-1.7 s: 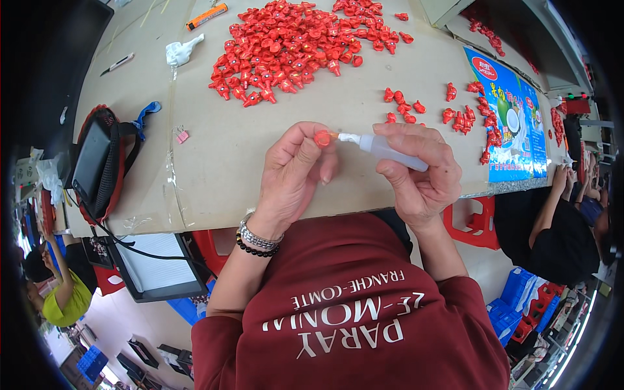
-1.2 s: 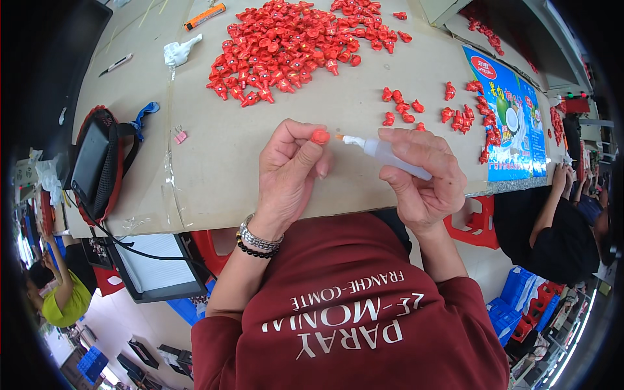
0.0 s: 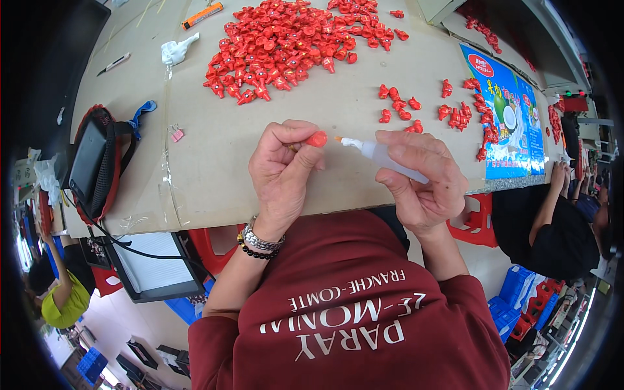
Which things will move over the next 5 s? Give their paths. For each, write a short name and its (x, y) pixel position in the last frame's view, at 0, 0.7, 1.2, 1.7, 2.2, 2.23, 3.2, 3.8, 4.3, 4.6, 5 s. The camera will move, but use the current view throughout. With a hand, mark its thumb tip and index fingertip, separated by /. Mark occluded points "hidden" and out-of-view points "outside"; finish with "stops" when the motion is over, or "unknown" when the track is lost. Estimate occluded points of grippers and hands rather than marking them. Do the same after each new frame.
translucent glue bottle: (388, 158) (386, 167) (430, 129) (458, 120) (389, 127) (389, 126) (402, 123) (393, 146) (387, 139) (385, 131) (391, 135)
red cone-shaped plastic toy part: (317, 139) (317, 140) (314, 138) (313, 136) (317, 137) (317, 136) (327, 139) (335, 145) (334, 144) (329, 137) (343, 133)
small red plastic toy part: (385, 116) (385, 116) (385, 116) (385, 116) (377, 121) (377, 122) (361, 132) (348, 143) (344, 138) (340, 129) (353, 127)
left hand: (318, 145)/(308, 135) (318, 146)/(308, 134) (312, 144)/(304, 133) (308, 138)/(306, 134) (311, 140)/(308, 134) (311, 141)/(308, 134) (317, 143)/(320, 137) (328, 147)/(330, 141) (325, 147)/(327, 145) (316, 135)/(321, 137) (332, 136)/(335, 142)
right hand: (373, 175)/(398, 150) (371, 179)/(395, 162) (422, 142)/(446, 116) (422, 113)/(432, 97) (401, 122)/(392, 113) (401, 121)/(393, 113) (364, 130)/(367, 121) (344, 154)/(362, 138) (340, 141)/(349, 137) (345, 134)/(342, 124) (351, 134)/(354, 125)

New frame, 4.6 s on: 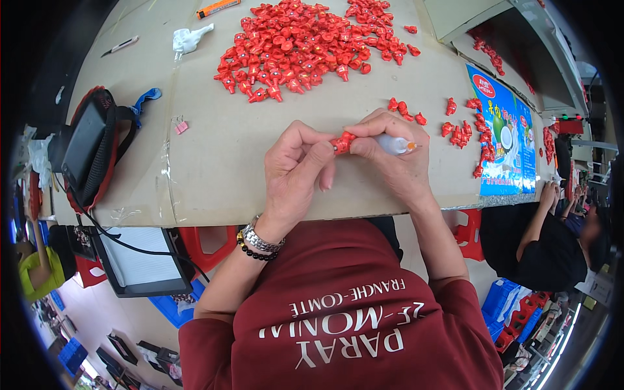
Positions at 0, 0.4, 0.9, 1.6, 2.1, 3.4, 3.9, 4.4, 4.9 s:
translucent glue bottle: (392, 144) (397, 148) (398, 152) (392, 143) (394, 134) (387, 149) (388, 156) (385, 161) (429, 165)
red cone-shaped plastic toy part: (338, 145) (349, 143) (354, 149) (350, 139) (354, 134) (342, 139) (343, 133) (342, 135) (378, 130)
small red plastic toy part: (348, 138) (356, 138) (360, 139) (356, 129) (358, 121) (349, 140) (350, 136) (348, 135) (394, 130)
left hand: (326, 142)/(329, 145) (339, 144)/(342, 150) (344, 142)/(344, 152) (342, 134)/(336, 137) (345, 128)/(339, 133) (338, 141)/(338, 142) (331, 134)/(332, 142) (332, 139)/(335, 146) (355, 153)/(338, 143)
right hand: (352, 144)/(351, 134) (357, 144)/(362, 136) (359, 143)/(365, 136) (358, 134)/(362, 130) (363, 126)/(364, 123) (354, 144)/(356, 140) (349, 145)/(357, 135) (346, 147)/(355, 138) (395, 139)/(399, 133)

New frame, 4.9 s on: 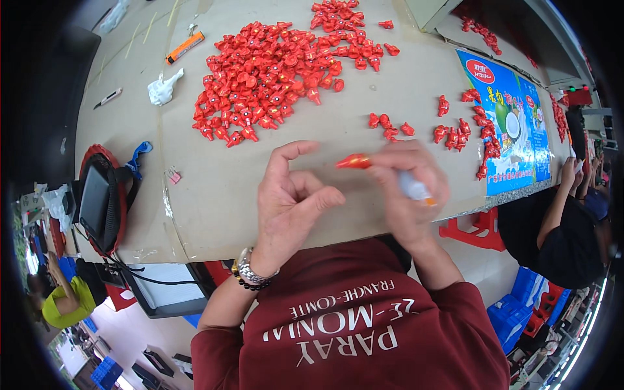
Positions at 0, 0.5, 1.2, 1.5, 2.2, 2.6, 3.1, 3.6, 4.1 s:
translucent glue bottle: (413, 187) (476, 171) (441, 167) (392, 165) (365, 175) (362, 174) (363, 174) (364, 177) (364, 180)
red cone-shaped plastic toy part: (350, 162) (441, 155) hidden hidden hidden (430, 165) stops
small red plastic toy part: (365, 162) (449, 155) hidden hidden hidden (439, 167) stops
red cone-shaped plastic toy part: (313, 96) (313, 96) (318, 139) (312, 171) (303, 168) (305, 170) (308, 170) (307, 173) (304, 175)
left hand: (334, 184)/(317, 175) (327, 114)/(292, 109) (325, 148)/(312, 135) (319, 178)/(307, 160) (302, 174)/(309, 159) (303, 174)/(310, 159) (308, 177)/(309, 164) (312, 180)/(304, 162) (310, 181)/(301, 164)
right hand: (375, 163)/(377, 158) (455, 158)/(457, 155) (421, 172)/(440, 142) (380, 175)/(396, 149) (373, 183)/(379, 171) (373, 180)/(376, 169) (376, 179)/(378, 170) (376, 184)/(380, 174) (381, 190)/(378, 177)

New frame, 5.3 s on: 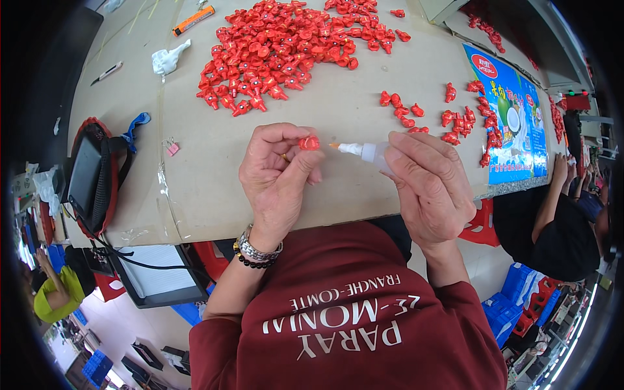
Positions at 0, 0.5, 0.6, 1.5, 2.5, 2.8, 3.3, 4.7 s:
translucent glue bottle: (378, 155) (378, 156) (377, 154) (378, 155) (398, 109) (412, 114) (387, 152) (397, 158)
red cone-shaped plastic toy part: (309, 143) (315, 142) (317, 142) (320, 142) (314, 145) (315, 146) (324, 148) (347, 155)
small red plastic toy part: (385, 98) (385, 98) (385, 98) (385, 98) (385, 100) (364, 114) (330, 144) (343, 159)
left hand: (315, 149)/(301, 131) (315, 145)/(316, 134) (316, 145)/(318, 134) (316, 147)/(323, 135) (310, 150)/(309, 137) (313, 153)/(311, 138) (324, 157)/(319, 145) (339, 159)/(334, 156)
right hand: (391, 162)/(397, 150) (394, 169)/(397, 151) (393, 168)/(396, 150) (390, 163)/(396, 151) (403, 103)/(388, 94) (381, 118)/(378, 110) (350, 148)/(352, 138) (359, 160)/(365, 152)

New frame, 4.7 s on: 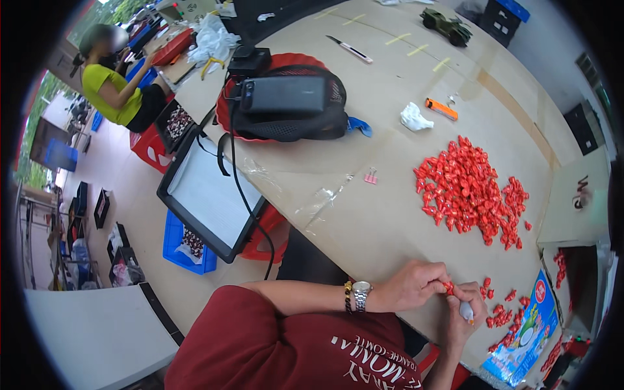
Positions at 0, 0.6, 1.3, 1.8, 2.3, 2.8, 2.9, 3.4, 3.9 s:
translucent glue bottle: (466, 310) (467, 307) (467, 305) (467, 302) (464, 304) stops
right hand: (447, 294)/(455, 293) (449, 287)/(455, 291) (449, 286)/(455, 289) (449, 284)/(455, 288) (448, 286)/(454, 285) (440, 285)/(449, 281) (439, 285)/(449, 281) (448, 285)/(459, 279) (444, 287)/(454, 288)

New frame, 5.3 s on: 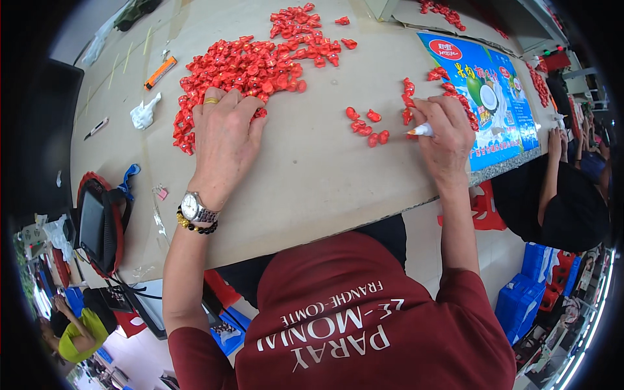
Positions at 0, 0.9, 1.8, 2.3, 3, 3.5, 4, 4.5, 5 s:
translucent glue bottle: (424, 130) (359, 144) (316, 167) (316, 166) (321, 161) (322, 160) (326, 161) (327, 162) (375, 137)
red cone-shaped plastic toy part: (260, 113) (268, 169) (268, 173) (269, 173) (270, 174) (272, 171) (271, 170) (271, 171) (266, 173)
left hand: (259, 118)/(258, 105) (257, 168)/(274, 170) (252, 170)/(276, 174) (256, 167)/(275, 184) (258, 168)/(274, 177) (258, 170)/(276, 175) (260, 171)/(274, 166) (266, 176)/(270, 164) (261, 178)/(262, 165)
right hand: (418, 110)/(422, 107) (349, 156)/(348, 126) (336, 169)/(323, 156) (335, 166)/(322, 155) (337, 164)/(329, 151) (341, 164)/(329, 150) (342, 162)/(334, 151) (343, 164)/(336, 153) (366, 145)/(375, 112)

